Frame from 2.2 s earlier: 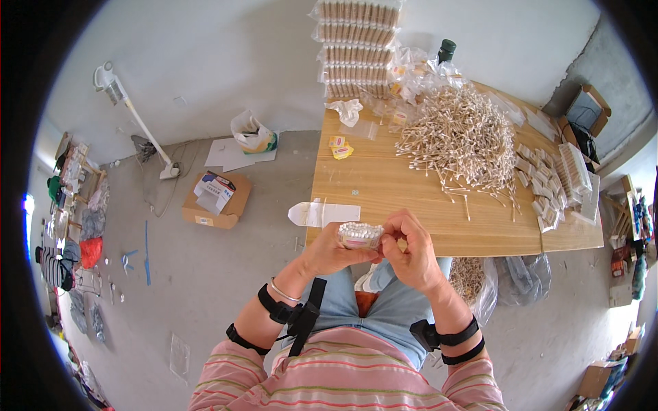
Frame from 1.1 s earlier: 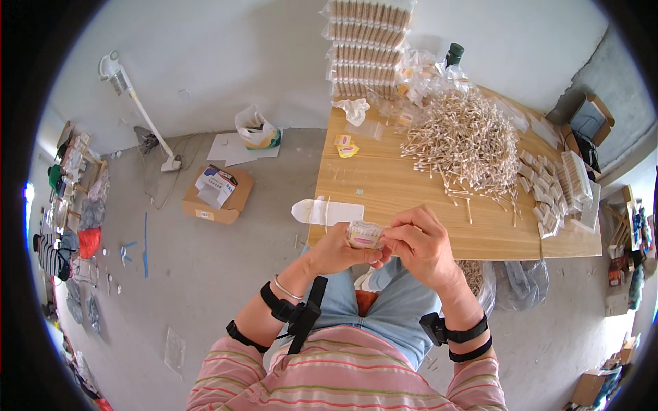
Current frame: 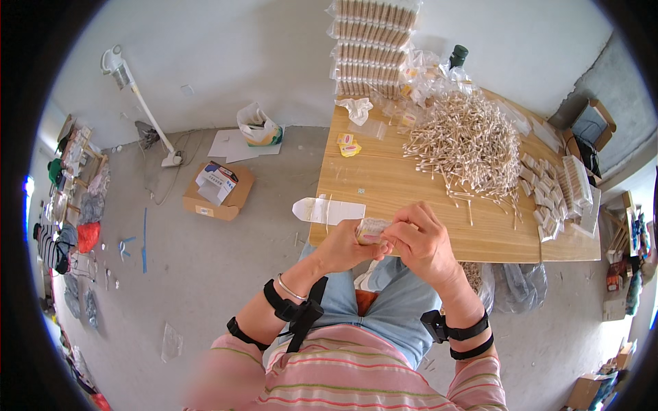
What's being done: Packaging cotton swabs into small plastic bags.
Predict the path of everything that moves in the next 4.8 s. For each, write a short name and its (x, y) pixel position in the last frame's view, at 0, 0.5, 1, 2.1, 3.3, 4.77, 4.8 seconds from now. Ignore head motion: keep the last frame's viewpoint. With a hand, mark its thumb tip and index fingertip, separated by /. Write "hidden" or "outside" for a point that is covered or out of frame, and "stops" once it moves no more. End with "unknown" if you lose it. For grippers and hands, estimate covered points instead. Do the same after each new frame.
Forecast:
small clear plastic bag of cotton swabs: (372, 232) (372, 232) (372, 233) (372, 248) (375, 248) (381, 237) (380, 236)
left hand: (387, 249)/(388, 241) (387, 244)/(387, 240) (389, 248)/(388, 242) (373, 259)/(381, 240) (384, 260)/(382, 249) stops

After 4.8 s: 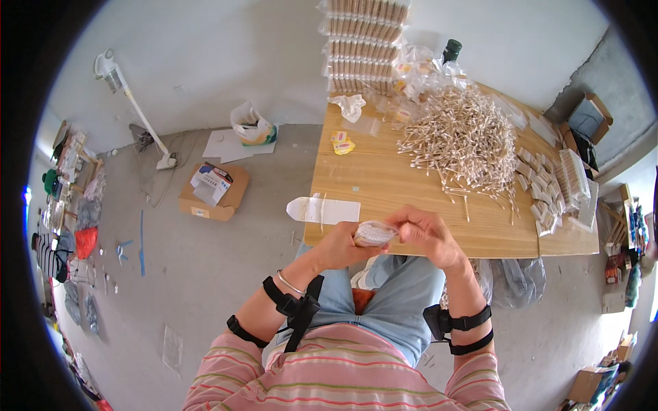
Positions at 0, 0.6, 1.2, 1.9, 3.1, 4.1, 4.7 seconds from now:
left hand: (381, 254)/(384, 238) (381, 237)/(382, 227) (374, 238)/(379, 237) (373, 243)/(374, 229) (372, 235)/(377, 231) stops

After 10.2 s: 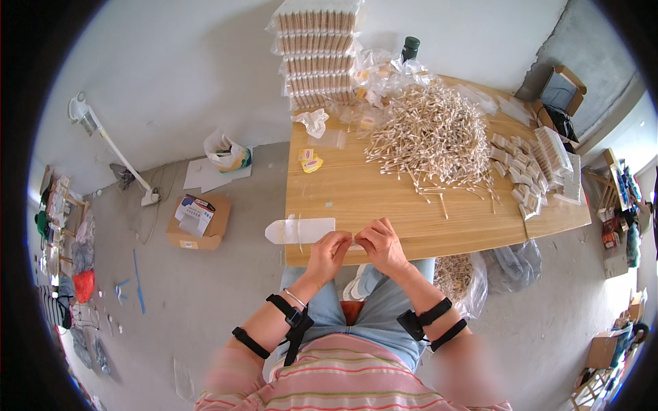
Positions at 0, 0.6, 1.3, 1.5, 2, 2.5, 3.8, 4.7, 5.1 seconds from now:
small clear plastic bag of cotton swabs: (354, 244) (350, 251) (368, 259) (375, 251) (361, 264) (364, 264) (347, 250) (358, 251) (360, 252)
left hand: (347, 241)/(347, 237) (342, 236)/(341, 234) (352, 240)/(352, 238) (362, 256)/(360, 234) (377, 270)/(375, 250) (380, 275)/(379, 258) (362, 251)/(359, 239) (362, 258)/(354, 240) (363, 261)/(356, 248)
right hand: (359, 240)/(360, 238) (360, 243)/(360, 239) (369, 232)/(369, 238) (376, 227)/(374, 232) (361, 241)/(351, 242) (360, 244)/(346, 244) (366, 240)/(366, 239) (357, 263)/(362, 242) (359, 265)/(364, 244)

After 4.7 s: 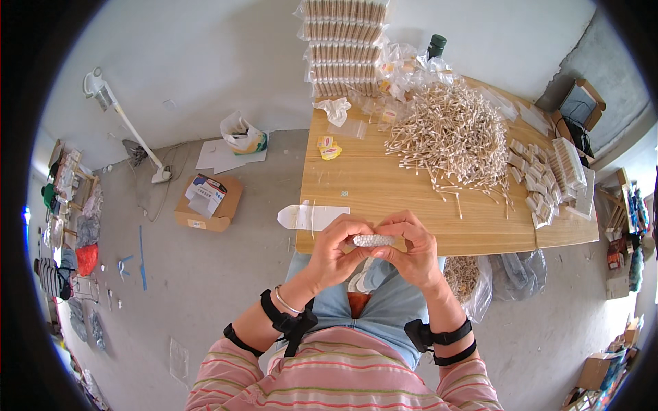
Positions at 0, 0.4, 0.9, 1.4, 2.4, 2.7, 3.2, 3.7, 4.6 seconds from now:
small clear plastic bag of cotton swabs: (373, 241) (375, 243) (378, 242) (367, 227) stops
left hand: (376, 249)/(370, 230) (377, 252)/(371, 238) (374, 251)/(374, 233) (355, 223)/(368, 224) (368, 236)/(368, 228) (366, 230)/(365, 228) (366, 228)/(369, 228) (361, 231)/(366, 222) (368, 234)/(370, 220)
right hand: (371, 254)/(378, 233) (373, 256)/(380, 234) (379, 252)/(383, 232) (380, 247)/(371, 243) (374, 234)/(373, 228) (375, 232)/(374, 230) (376, 233)/(375, 231) (381, 231)/(376, 225) (386, 237)/(379, 227)

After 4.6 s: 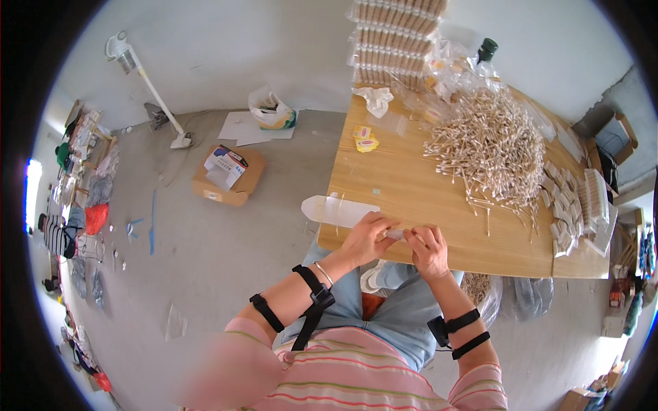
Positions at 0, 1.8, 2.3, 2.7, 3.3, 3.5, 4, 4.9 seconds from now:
left hand: (394, 238)/(399, 224) (394, 233)/(398, 232) (394, 235)/(393, 234) (396, 241)/(395, 231) (392, 242)/(396, 240) (391, 245)/(399, 236) (400, 235)/(398, 229) (389, 227)/(388, 225)

